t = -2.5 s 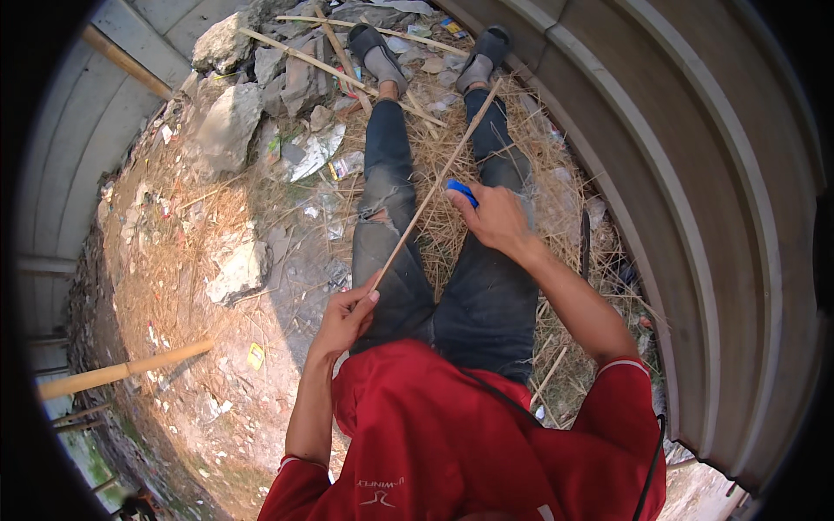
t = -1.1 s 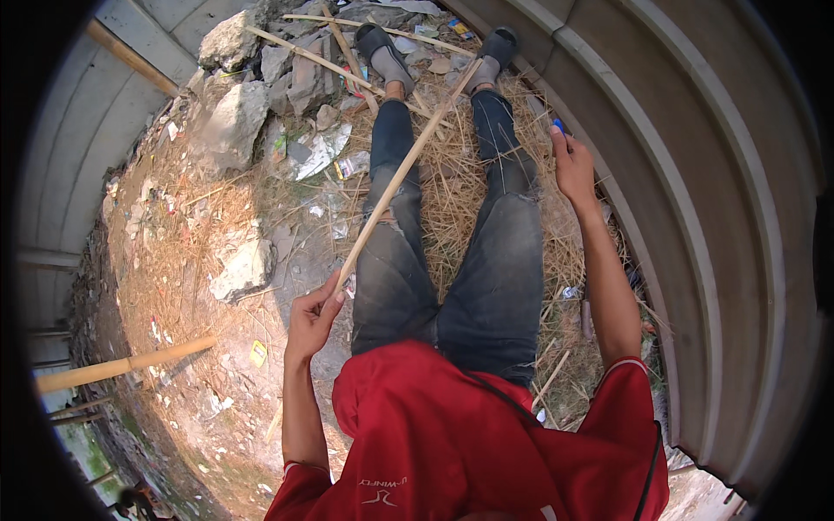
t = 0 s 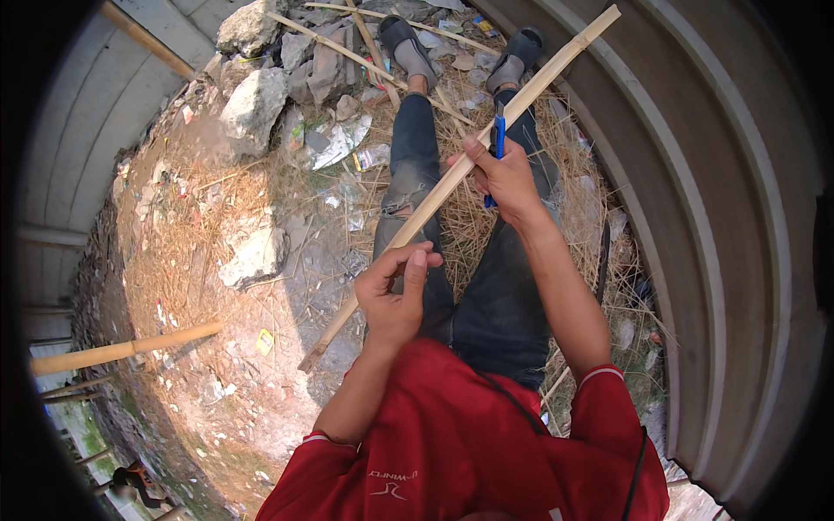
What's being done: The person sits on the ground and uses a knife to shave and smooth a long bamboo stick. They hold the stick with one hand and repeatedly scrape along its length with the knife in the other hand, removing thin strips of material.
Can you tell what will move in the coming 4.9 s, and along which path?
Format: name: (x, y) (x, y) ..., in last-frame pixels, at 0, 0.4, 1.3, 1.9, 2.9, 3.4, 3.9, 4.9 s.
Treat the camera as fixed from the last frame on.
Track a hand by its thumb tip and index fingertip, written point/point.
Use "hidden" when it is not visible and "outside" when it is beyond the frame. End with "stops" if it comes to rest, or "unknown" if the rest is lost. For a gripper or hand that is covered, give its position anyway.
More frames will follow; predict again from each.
long flat bamboo stick: (446, 186) (457, 187) (479, 174) (444, 149) (443, 163) (476, 212) (440, 177) (492, 189)
blue utility knife: (496, 150) (512, 135) (533, 139) (425, 235) (423, 247) (553, 137) (569, 126) (559, 112)
left hand: (412, 250)/(416, 232) (395, 280)/(408, 261) (406, 306)/(419, 301) (401, 256)/(406, 272) (402, 265)/(407, 282) (391, 326)/(390, 337) (364, 310)/(374, 323) (399, 323)/(409, 306)
right hand: (466, 134)/(467, 149) (482, 122)/(478, 141) (526, 141)/(533, 165) (415, 245)/(442, 235) (417, 248)/(444, 244) (544, 130)/(555, 152) (556, 124)/(562, 144) (549, 114)/(556, 141)

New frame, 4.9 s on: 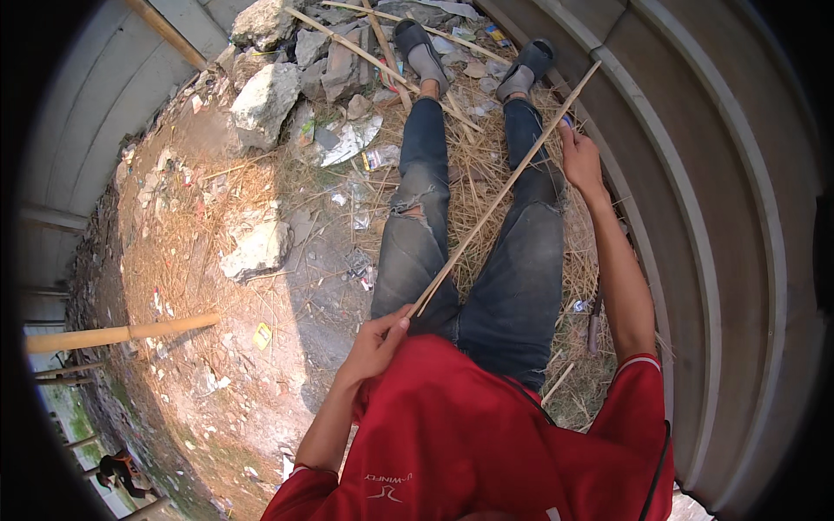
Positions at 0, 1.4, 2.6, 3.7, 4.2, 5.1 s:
long flat bamboo stick: (502, 193) (485, 199) (476, 210) (422, 216) (304, 200) (319, 5)
blue utility knife: (568, 122) (561, 131) (603, 153) (552, 180) (593, 258) (572, 312)
dark-bladed machete: (596, 310) (596, 310) (596, 310) (596, 310) (596, 310) (604, 280)
thin bamboo sliver: hidden (467, 238) (677, 133) (634, 209) (617, 256) hidden
left hand: (405, 319)/(414, 303) (375, 309)/(390, 306) (355, 306)/(368, 302) (392, 253)/(400, 236) (246, 231)/(254, 212) (416, 22)/(405, 11)
right hand: (559, 124)/(564, 151) (560, 131)/(559, 155) (604, 127)/(596, 129) (563, 141)/(543, 148) (593, 232)/(584, 230) (582, 323)/(596, 323)

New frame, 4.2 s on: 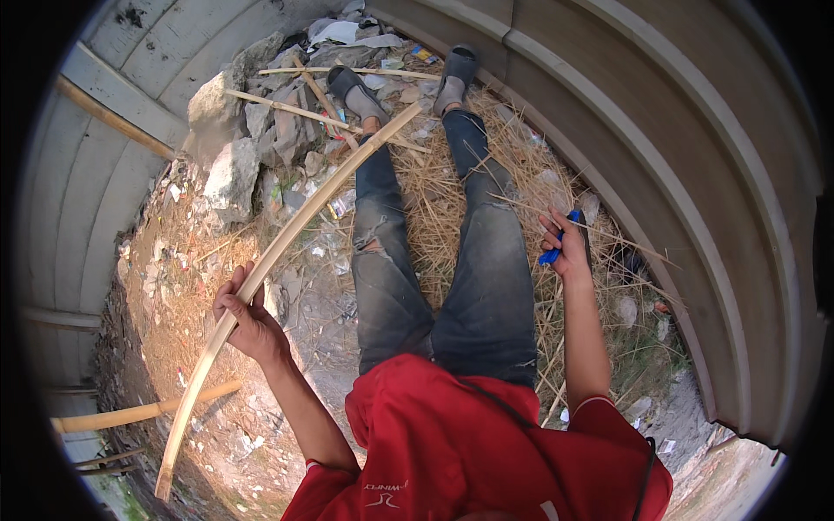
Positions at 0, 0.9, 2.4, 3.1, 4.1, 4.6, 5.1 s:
long flat bamboo stick: (267, 260) (220, 109) (263, 123) (254, 127) (255, 140) (244, 152) (251, 141)
blue utility knife: (559, 240) (559, 299) stops
dark-bladed machete: (585, 241) (585, 259) (381, 181) (385, 175) (379, 81) (368, 81) (366, 120)
thin bamboo sliver: (589, 229) hidden (422, 90) stops
left hand: (226, 296)/(231, 279) (294, 94)/(287, 86) (300, 134)/(322, 147) (288, 135)/(315, 149) (288, 144)/(313, 158) (276, 155)/(308, 163) (281, 149)/(312, 157)
right hand: (556, 214)/(547, 215) (584, 305)/(599, 301) (413, 238)/(418, 247) (408, 242)/(416, 249) (394, 195)/(400, 203) (387, 196)/(399, 200) (391, 223)/(402, 223)

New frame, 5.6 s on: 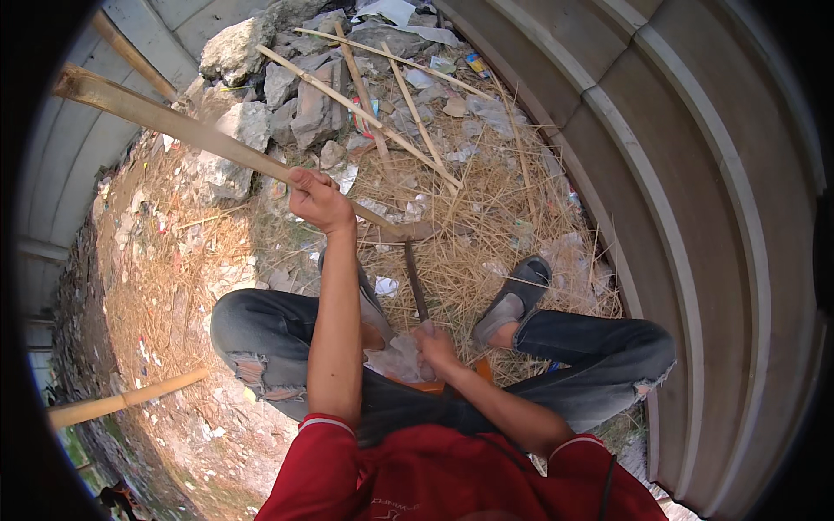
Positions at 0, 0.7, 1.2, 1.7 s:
long flat bamboo stick: (254, 160) (271, 146) stops
dark-bladed machete: (417, 289) (410, 254) (405, 248) (527, 149)
left hand: (287, 171)/(320, 181) (308, 163)/(338, 178) stops
right hand: (417, 329)/(417, 338) (425, 303)/(428, 323) (426, 315)/(434, 321) (466, 286)/(457, 287)

